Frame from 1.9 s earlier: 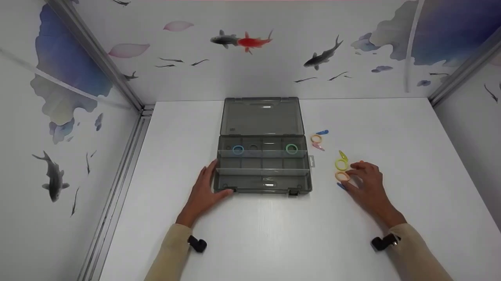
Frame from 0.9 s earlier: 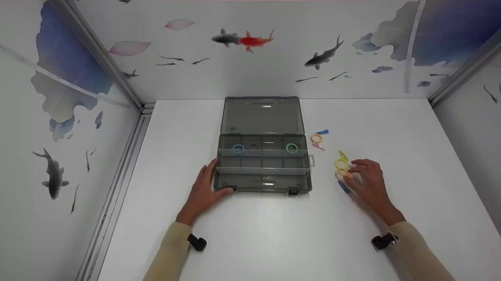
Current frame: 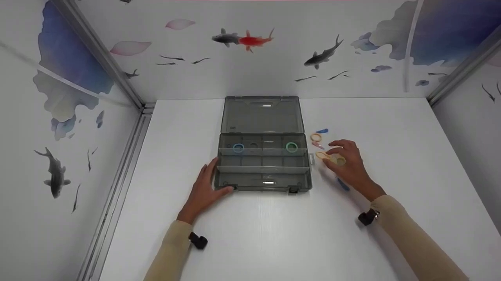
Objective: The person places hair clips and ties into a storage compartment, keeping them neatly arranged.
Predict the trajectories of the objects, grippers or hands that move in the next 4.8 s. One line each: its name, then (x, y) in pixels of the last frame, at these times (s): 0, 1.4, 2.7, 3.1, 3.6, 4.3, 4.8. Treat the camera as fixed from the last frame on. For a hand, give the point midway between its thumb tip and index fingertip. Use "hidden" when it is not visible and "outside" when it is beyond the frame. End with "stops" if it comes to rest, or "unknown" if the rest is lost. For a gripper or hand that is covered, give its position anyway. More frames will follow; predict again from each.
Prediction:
peach hair tie: (323, 155) (291, 145) stops
right hand: (327, 159) (297, 146) (317, 142) stops

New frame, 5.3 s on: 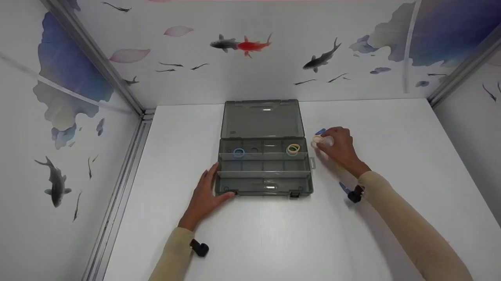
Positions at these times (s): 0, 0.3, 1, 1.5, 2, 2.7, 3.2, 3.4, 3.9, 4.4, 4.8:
peach hair tie: (317, 140) (317, 140) (302, 142) (293, 143) (286, 144) (279, 145) (277, 144) (277, 144) (277, 152) stops
right hand: (322, 142) (320, 142) (307, 145) (296, 146) (290, 147) (283, 148) (281, 147) (280, 147) (286, 146) (301, 148) (317, 152)

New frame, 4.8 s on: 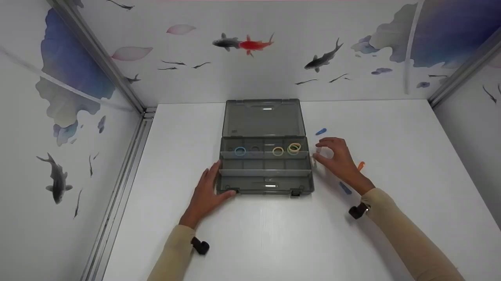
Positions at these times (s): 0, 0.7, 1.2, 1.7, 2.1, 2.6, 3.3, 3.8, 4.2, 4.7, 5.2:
yellow hair tie: (343, 163) (343, 163) (343, 166) (343, 166) (342, 166) (339, 161) (328, 154) (314, 150) (306, 147) (294, 145) (283, 143)
right hand: (318, 152) (341, 164) (344, 166) (345, 166) (345, 168) (341, 162) (329, 156) (317, 152) (309, 150) (297, 148) (286, 146)

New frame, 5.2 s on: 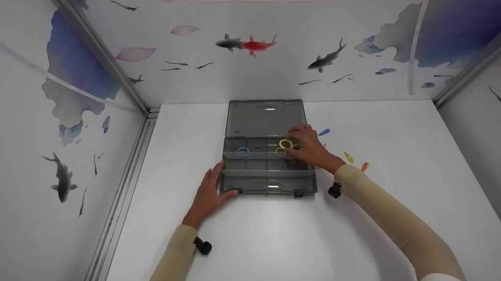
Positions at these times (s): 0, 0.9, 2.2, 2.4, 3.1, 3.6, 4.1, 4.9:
yellow hair tie: (286, 144) (269, 143) (270, 150) stops
right hand: (289, 146) (272, 146) (295, 137) (308, 134) (332, 135) (330, 136) stops

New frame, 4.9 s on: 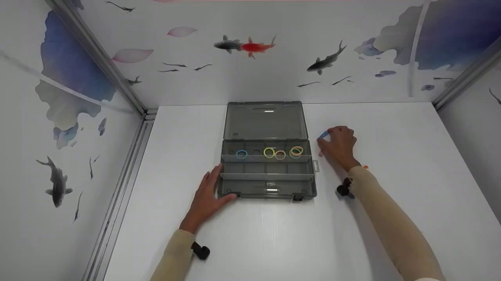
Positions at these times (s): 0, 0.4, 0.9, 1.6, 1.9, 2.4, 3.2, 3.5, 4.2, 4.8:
blue hair clip: (324, 135) (324, 135) (322, 136) (304, 146) (292, 153) (278, 156) (258, 161) (249, 162) (239, 162) (233, 162)
right hand: (327, 137) (327, 137) (324, 139) (305, 148) (294, 154) (280, 157) (261, 163) (253, 164) (242, 163) (236, 163)

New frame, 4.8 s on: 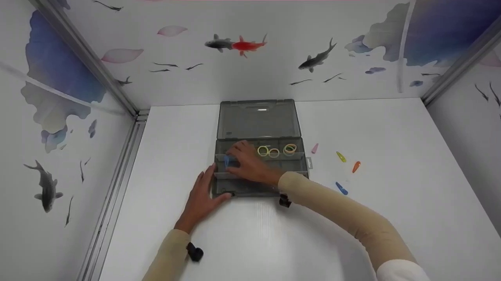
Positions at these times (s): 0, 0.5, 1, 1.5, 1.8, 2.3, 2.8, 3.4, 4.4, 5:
right hand: (230, 163) (228, 163) (235, 163) (261, 156) (275, 155) (297, 151) (319, 152) (324, 153) (318, 150) (319, 149)

